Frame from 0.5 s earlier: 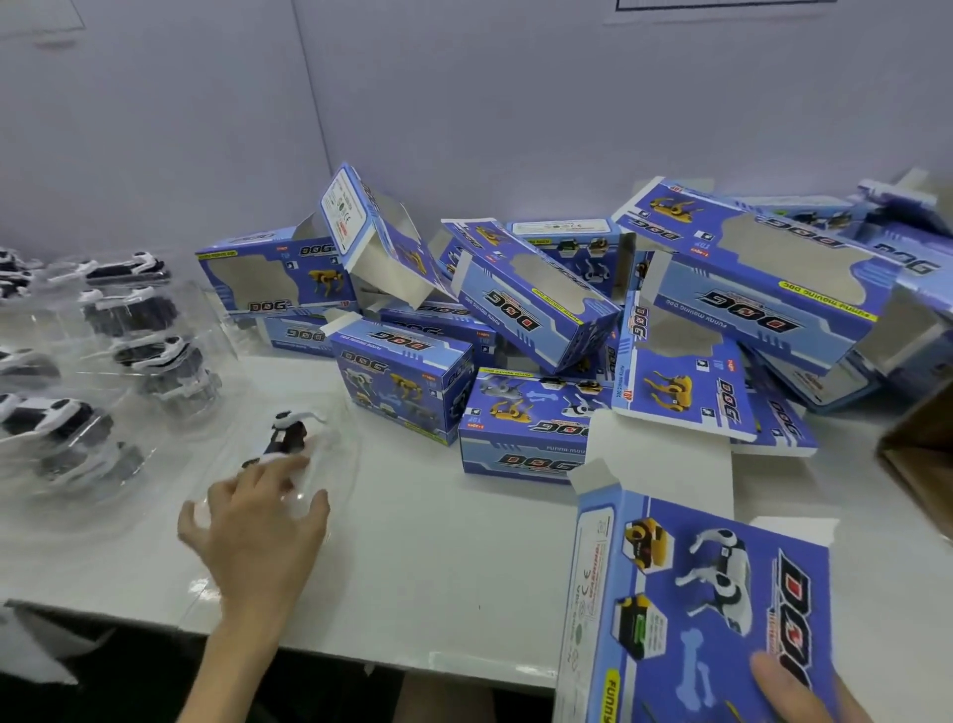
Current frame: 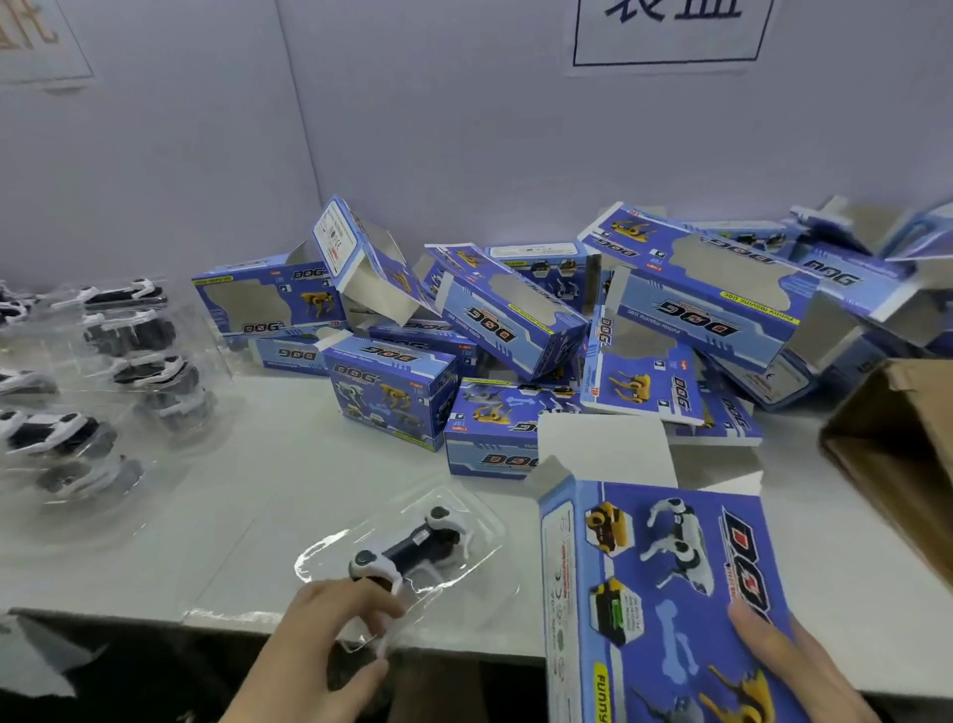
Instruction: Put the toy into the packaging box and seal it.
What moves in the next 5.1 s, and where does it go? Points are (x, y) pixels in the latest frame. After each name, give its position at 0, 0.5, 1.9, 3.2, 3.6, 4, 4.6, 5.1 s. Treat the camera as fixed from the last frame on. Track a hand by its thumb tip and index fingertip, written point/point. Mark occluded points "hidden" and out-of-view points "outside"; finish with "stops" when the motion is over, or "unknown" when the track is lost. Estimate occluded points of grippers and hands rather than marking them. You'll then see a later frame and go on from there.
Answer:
blue DOG toy box: hidden hidden (363, 531) (544, 577) (548, 556) (552, 569) (554, 558) (558, 566)
robot dog toy in clear tray: hidden (522, 558) (641, 563) (530, 502) (532, 450) (533, 446) hidden hidden

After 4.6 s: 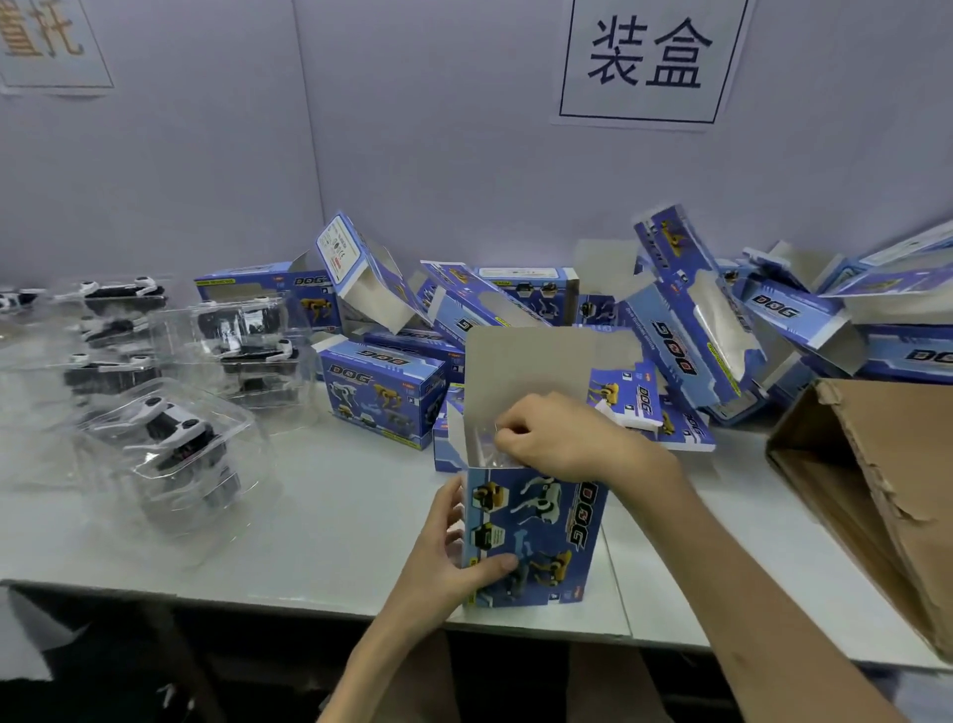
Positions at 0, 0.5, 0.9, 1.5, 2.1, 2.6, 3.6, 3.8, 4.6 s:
left hand: (520, 551)/(483, 477) (508, 456)/(503, 411) (587, 438)/(563, 385) (615, 501)/(555, 454) (607, 501)/(561, 438) (620, 511)/(565, 432) (630, 520)/(580, 439) (617, 501)/(569, 426) (631, 536)/(591, 432)
right hand: (499, 429)/(527, 456) (499, 432)/(503, 461) (602, 343)/(579, 360) (591, 419)/(560, 409) (570, 427)/(552, 419) (601, 407)/(560, 412) (567, 419)/(556, 410) (556, 436)/(550, 413) (573, 414)/(561, 412)

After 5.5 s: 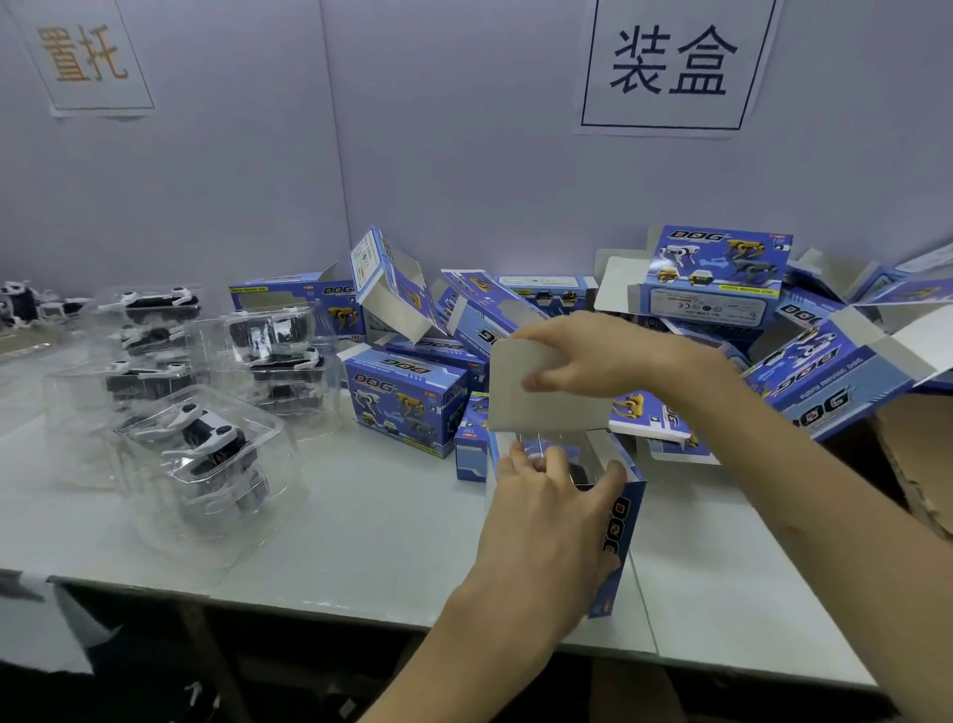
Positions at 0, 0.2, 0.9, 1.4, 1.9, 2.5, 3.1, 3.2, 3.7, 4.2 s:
blue DOG toy box: (566, 529) (567, 529) (566, 529) (569, 530) (567, 518) (563, 515) stops
left hand: (613, 528)/(612, 437) (613, 531)/(612, 434) (614, 529)/(615, 431) (613, 525)/(617, 430) (559, 502)/(602, 446) (558, 532)/(578, 508) (554, 548)/(575, 529) (554, 547)/(573, 532) (578, 530)/(600, 529) (510, 468)/(522, 448)
right hand: (521, 376)/(500, 340) (516, 368)/(491, 318) (522, 377)/(498, 316) (522, 343)/(501, 337) (549, 418)/(518, 407) (553, 442)/(515, 425) (592, 437)/(579, 431) (601, 448)/(605, 448) (607, 481)/(600, 455) (608, 486)/(599, 457)

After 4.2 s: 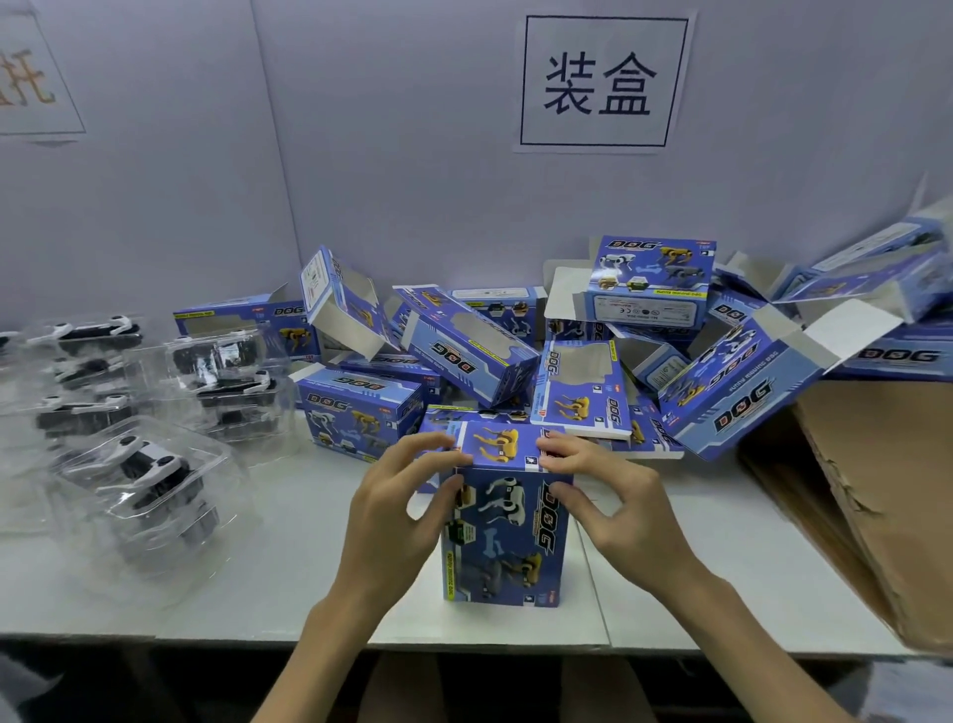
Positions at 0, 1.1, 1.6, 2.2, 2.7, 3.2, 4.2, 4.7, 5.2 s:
blue DOG toy box: (506, 514) (503, 518) (555, 537) outside hidden hidden hidden hidden hidden
robot dog toy in clear tray: hidden hidden (550, 489) outside hidden hidden hidden hidden hidden
blue DOG toy box: (740, 385) (740, 385) (740, 385) (740, 385) (740, 385) (723, 370) (608, 498) (583, 555) (539, 654)
left hand: (456, 477)/(467, 456) (483, 497)/(446, 417) (527, 612)/(559, 526) (480, 564)/(474, 511) (490, 581)/(495, 533) (490, 572)/(494, 532) (500, 502)/(494, 473) unknown
right hand: (552, 487)/(540, 459) (525, 479)/(513, 464) (651, 511)/(591, 518) (950, 493)/(929, 462) (715, 430)/(780, 427) (690, 394)/(757, 401) (672, 584)/(689, 511) unknown

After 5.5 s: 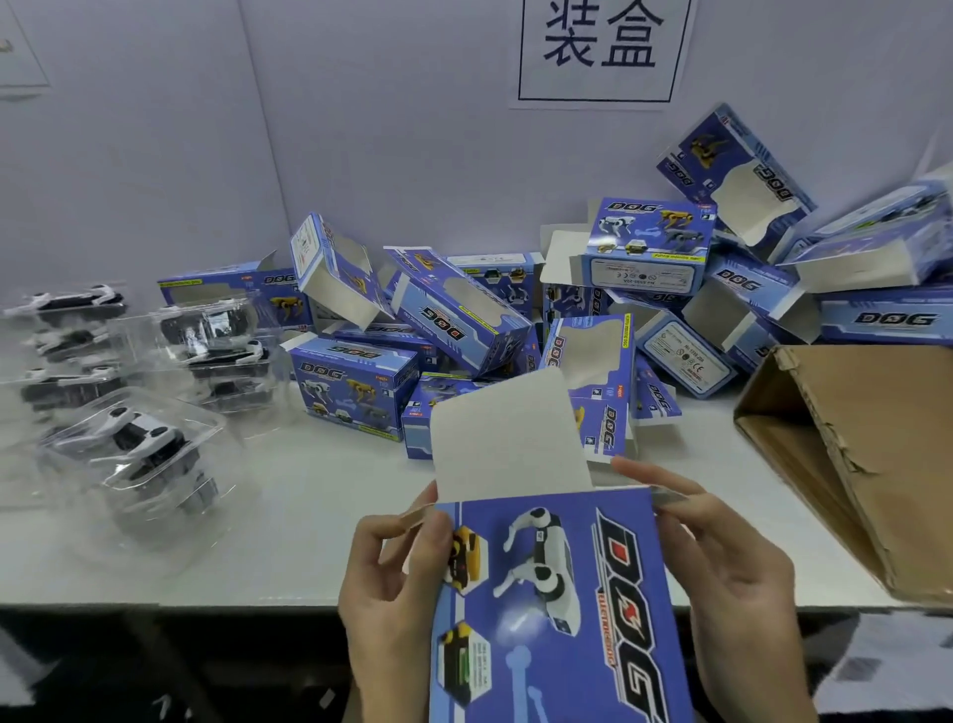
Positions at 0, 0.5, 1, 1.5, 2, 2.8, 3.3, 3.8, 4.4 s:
blue DOG toy box: (554, 611) (570, 600) (583, 600) (603, 587) (628, 581) (334, 511) hidden hidden (316, 533)
robot dog toy in clear tray: (138, 444) (138, 444) (128, 446) (286, 433) (482, 497) (483, 495) hidden hidden (547, 547)
left hand: (437, 516)/(425, 533) (428, 499)/(439, 499) (177, 470)/(132, 447) (320, 494)/(294, 476) (480, 525)/(495, 513) (325, 535)/(250, 464) unknown
right hand: (650, 519)/(638, 521) (630, 525)/(626, 491) (647, 524)/(627, 498) (678, 512)/(661, 499) (711, 497)/(713, 453) (488, 559)/(515, 476) unknown

